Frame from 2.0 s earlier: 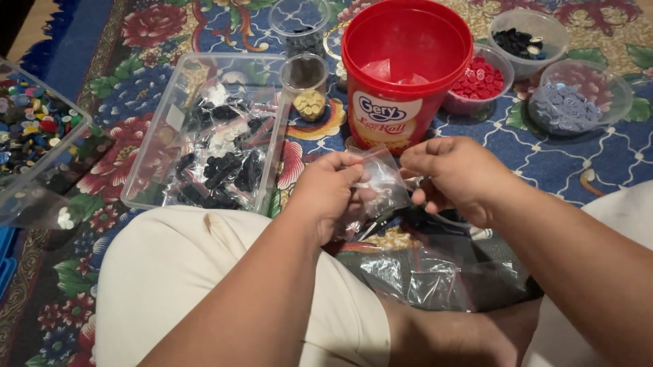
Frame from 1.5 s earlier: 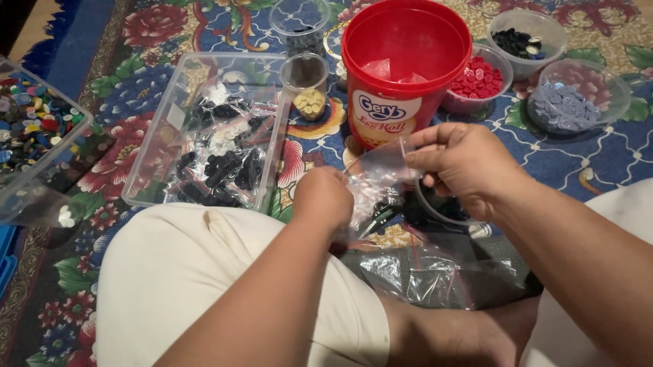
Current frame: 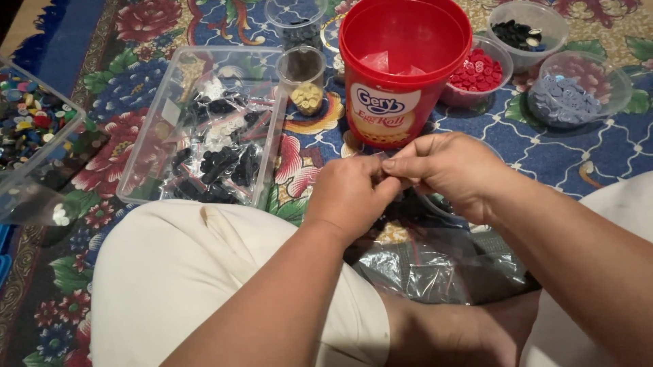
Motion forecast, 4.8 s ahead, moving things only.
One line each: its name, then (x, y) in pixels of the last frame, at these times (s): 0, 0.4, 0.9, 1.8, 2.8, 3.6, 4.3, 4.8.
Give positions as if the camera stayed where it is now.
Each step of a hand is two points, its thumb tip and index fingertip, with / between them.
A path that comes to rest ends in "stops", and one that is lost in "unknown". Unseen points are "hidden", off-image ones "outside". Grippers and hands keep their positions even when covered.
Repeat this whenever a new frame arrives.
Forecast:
small clear zip bag: (384, 165) (384, 170) (385, 169) (389, 180) (378, 174) (390, 182) stops
left hand: (395, 182)/(381, 195) (396, 191)/(384, 195) (382, 179)/(374, 192) (396, 197)/(389, 165) (385, 187)/(377, 156) (404, 204)/(392, 167) (410, 203)/(400, 173) (416, 203)/(400, 178)
right hand: (392, 166)/(396, 169) (395, 173)/(394, 173) (394, 179)/(402, 167) (394, 177)/(393, 173) (434, 175)/(440, 170) (446, 180)/(446, 183) (410, 183)/(402, 180) (405, 182)/(396, 176)

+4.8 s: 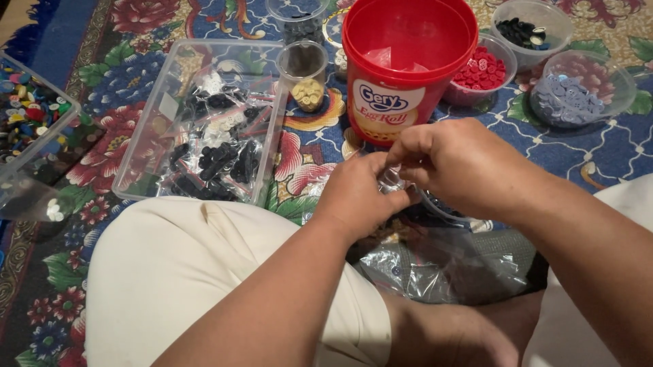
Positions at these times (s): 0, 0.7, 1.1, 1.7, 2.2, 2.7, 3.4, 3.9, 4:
small clear zip bag: (391, 179) (384, 178) (377, 168) (400, 193) (396, 192) (397, 190) (397, 190) (342, 146) (341, 146)
left hand: (414, 199)/(398, 175) (410, 192)/(397, 170) (396, 183)/(374, 155) (410, 221)/(404, 183) (413, 219)/(402, 177) (413, 217)/(402, 177) (414, 219)/(404, 176) (362, 156)/(338, 128) (363, 157)/(337, 130)
right hand: (404, 179)/(395, 172) (394, 175)/(388, 162) (454, 209)/(445, 185) (434, 184)/(428, 185) (413, 202)/(428, 194) (411, 198)/(432, 190) (408, 196)/(433, 188) (413, 204)/(398, 200) (412, 239)/(408, 247)

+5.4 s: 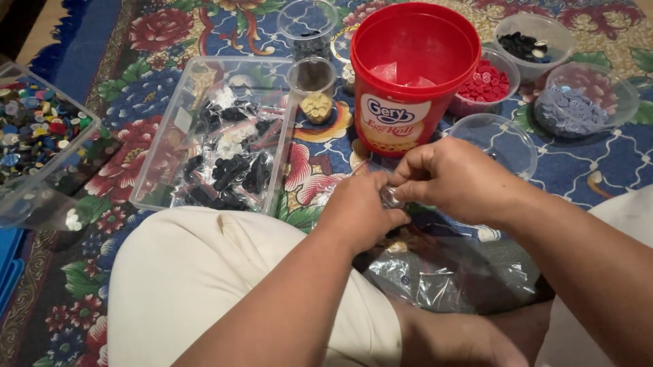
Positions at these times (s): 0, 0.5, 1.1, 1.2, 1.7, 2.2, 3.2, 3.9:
small clear zip bag: (391, 197) (377, 180) (377, 187) (378, 188) (380, 196) (382, 192) (379, 187) (391, 191)
left hand: (398, 220)/(394, 191) (384, 196)/(368, 175) (385, 208)/(373, 183) (385, 207)/(372, 184) (392, 212)/(375, 190) (391, 210)/(387, 188) (385, 207)/(372, 184) (399, 209)/(389, 187)
right hand: (397, 199)/(401, 195) (406, 201)/(397, 205) (412, 212)/(412, 212) (402, 214)/(396, 207) (392, 221)/(406, 217) (391, 196)/(382, 192) (395, 222)/(396, 222) (432, 188)/(426, 191)

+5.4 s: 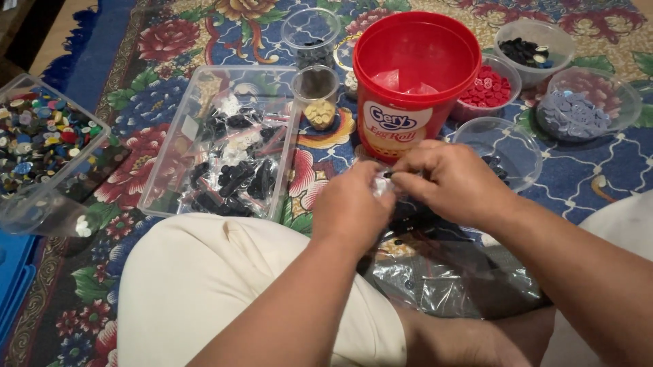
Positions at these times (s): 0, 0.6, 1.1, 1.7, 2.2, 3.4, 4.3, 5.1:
small clear zip bag: (382, 187) (379, 181) (387, 192) (397, 212) (386, 186) (394, 198) (390, 188) (383, 182)
clear round tub of dark navy buttons: (496, 156) (496, 156) (496, 156) (496, 156) (496, 156) (427, 185) stops
empty clear zip bag with red strip: hidden hidden hidden (422, 211) (445, 249) (450, 281) stops
left hand: (389, 195)/(379, 176) (386, 200)/(370, 167) (396, 209)/(385, 186) (404, 230)/(402, 211) (387, 204)/(382, 176) (405, 216)/(402, 189) (399, 202)/(395, 169) (389, 199)/(385, 168)
right hand: (397, 183)/(396, 183) (467, 233)/(455, 233) (439, 254)/(440, 245) (414, 210)/(417, 207) (471, 264)/(437, 257) (419, 212)/(419, 205) (400, 182)/(391, 178) (417, 170)/(414, 177)

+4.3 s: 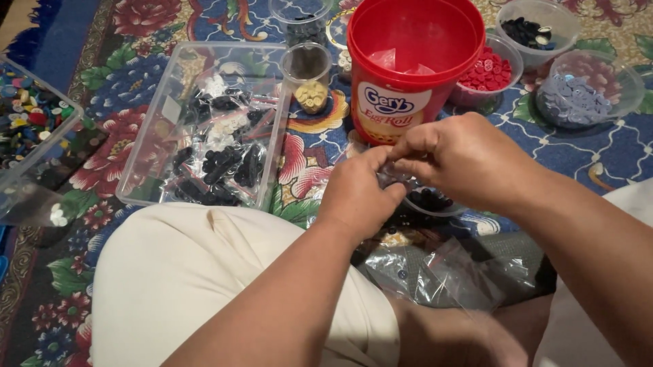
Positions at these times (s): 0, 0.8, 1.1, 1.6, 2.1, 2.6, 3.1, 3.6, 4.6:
small clear zip bag: (391, 176) (384, 170) (390, 174) (352, 146) (365, 158) (387, 171) (386, 172) (335, 139) (326, 144)
left hand: (400, 191)/(397, 157) (389, 188)/(386, 155) (397, 190)/(395, 157) (365, 156)/(353, 128) (370, 174)/(364, 145) (393, 190)/(390, 157) (391, 188)/(390, 158) (348, 143)/(331, 116) (339, 151)/(319, 124)
right hand: (402, 170)/(393, 166) (420, 158)/(417, 165) (410, 172)/(404, 162) (416, 175)/(412, 164) (421, 179)/(417, 175) (416, 166)/(396, 159) (407, 166)/(388, 151) (421, 204)/(420, 197) (428, 202)/(438, 195)

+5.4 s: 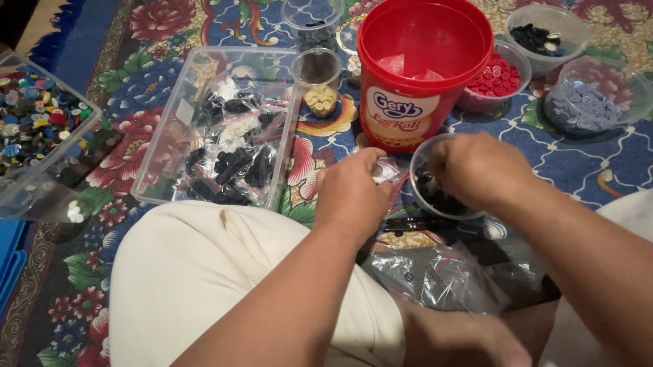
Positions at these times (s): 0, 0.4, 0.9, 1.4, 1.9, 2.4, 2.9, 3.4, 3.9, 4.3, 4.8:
small clear zip bag: (384, 171) (394, 178) (365, 156) (370, 165) (392, 180) (355, 149) (393, 178) (372, 159) (383, 173) (393, 185) (391, 180)
left hand: (386, 189)/(382, 161) (400, 194)/(397, 171) (376, 167)/(367, 141) (376, 182)/(367, 155) (397, 197)/(393, 165) (367, 161)/(353, 135) (398, 196)/(397, 167) (377, 177)/(368, 148) (386, 190)/(380, 162) (398, 200)/(399, 169) (397, 198)/(400, 167)
right hand: (441, 172)/(440, 177) (402, 164)/(393, 156) (427, 169)/(423, 162) (440, 195)/(437, 195) (407, 169)/(397, 163) (440, 202)/(439, 200) (414, 177)/(411, 169) (440, 190)/(447, 185) (438, 176)/(439, 176) (406, 180)/(393, 173) (406, 182)/(400, 174)

